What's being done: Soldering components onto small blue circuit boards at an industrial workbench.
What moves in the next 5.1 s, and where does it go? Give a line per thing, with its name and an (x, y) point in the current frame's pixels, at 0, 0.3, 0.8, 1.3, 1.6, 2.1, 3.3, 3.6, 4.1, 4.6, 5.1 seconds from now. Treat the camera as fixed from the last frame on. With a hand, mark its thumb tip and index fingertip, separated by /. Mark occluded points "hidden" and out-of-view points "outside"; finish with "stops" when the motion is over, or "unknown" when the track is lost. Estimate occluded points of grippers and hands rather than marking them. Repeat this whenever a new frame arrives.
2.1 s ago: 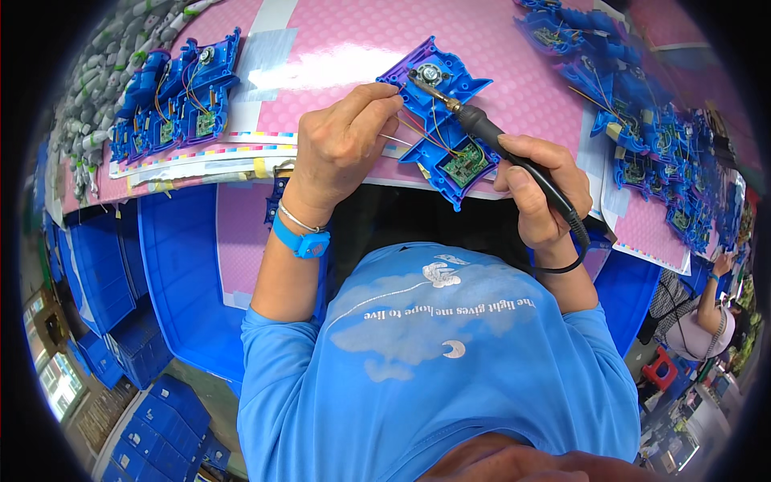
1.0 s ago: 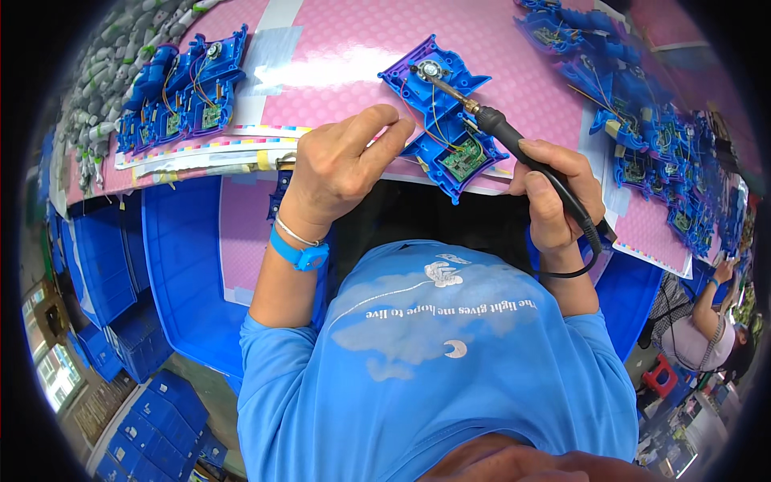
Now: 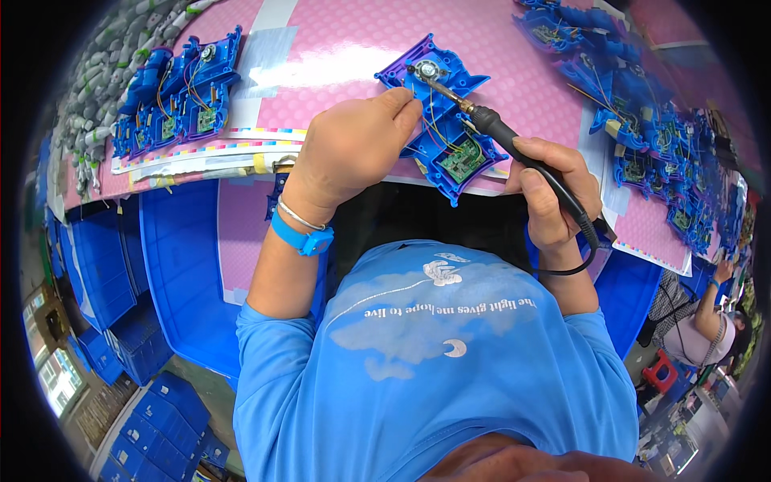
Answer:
black soldering iron: (505, 136) (502, 135) (504, 134) (505, 133) (504, 134) (500, 133) (509, 134) (511, 134) (551, 136) (586, 159) (616, 163)
blue plastic housing with circuit board: (441, 117) (441, 117) (439, 116) (439, 115) (438, 116) (438, 116) (437, 115) (436, 115) (440, 113) (269, 65) (236, 77)
left hand: (412, 122)/(413, 104) (405, 115)/(415, 100) (401, 113)/(415, 96) (399, 112)/(416, 95) (402, 111)/(415, 94) (399, 109)/(415, 93) (401, 108)/(413, 92) (402, 106)/(415, 92) (398, 150)/(432, 124) (235, 71)/(256, 60) (318, 96)/(345, 91)

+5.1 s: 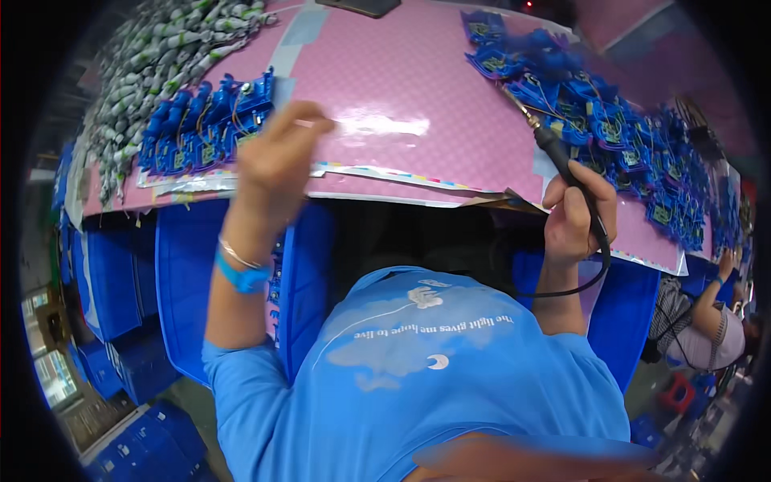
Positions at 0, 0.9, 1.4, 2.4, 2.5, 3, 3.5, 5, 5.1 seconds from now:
black soldering iron: (559, 157) (608, 163) (522, 134) (478, 131) (475, 128) (460, 130) (460, 135) (431, 167) (431, 167)
blue plastic housing with circuit board: hidden (486, 94) (410, 133) (403, 156) (399, 153) (391, 153) (391, 153) stops
blue plastic housing with circuit board: hidden (528, 135) (477, 128) (491, 111) stops
left hand: (309, 131)/(328, 126) (473, 92)/(471, 76) (382, 115)/(398, 105) (392, 202)/(393, 177) (381, 189)/(379, 165) (361, 151)/(363, 130) (360, 155)/(362, 141) (347, 149)/(334, 129) (347, 149)/(335, 129)
right hand: (572, 193)/(571, 162) (616, 209)/(624, 175) (503, 168)/(502, 146) (462, 168)/(457, 148) (459, 168)/(456, 147) (448, 173)/(448, 156) (461, 182)/(454, 157) (456, 197)/(449, 173) (456, 197)/(449, 172)

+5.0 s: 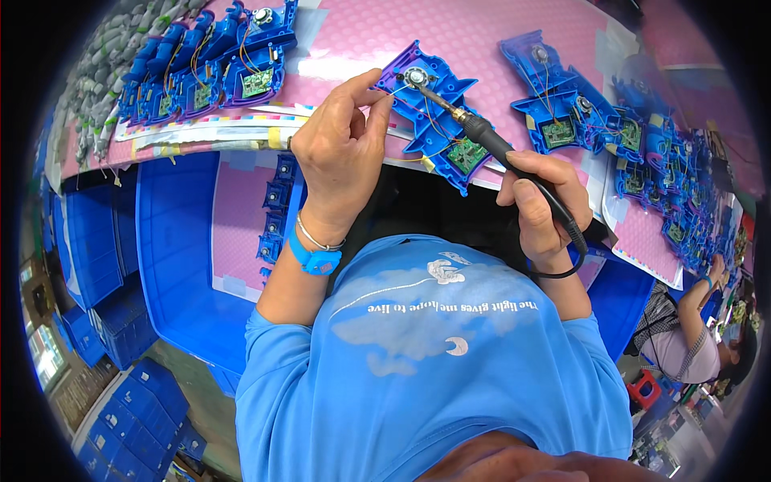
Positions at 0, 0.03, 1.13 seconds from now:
left hand: (387, 101)/(377, 75) (387, 101)/(378, 75) (379, 95)/(376, 58)

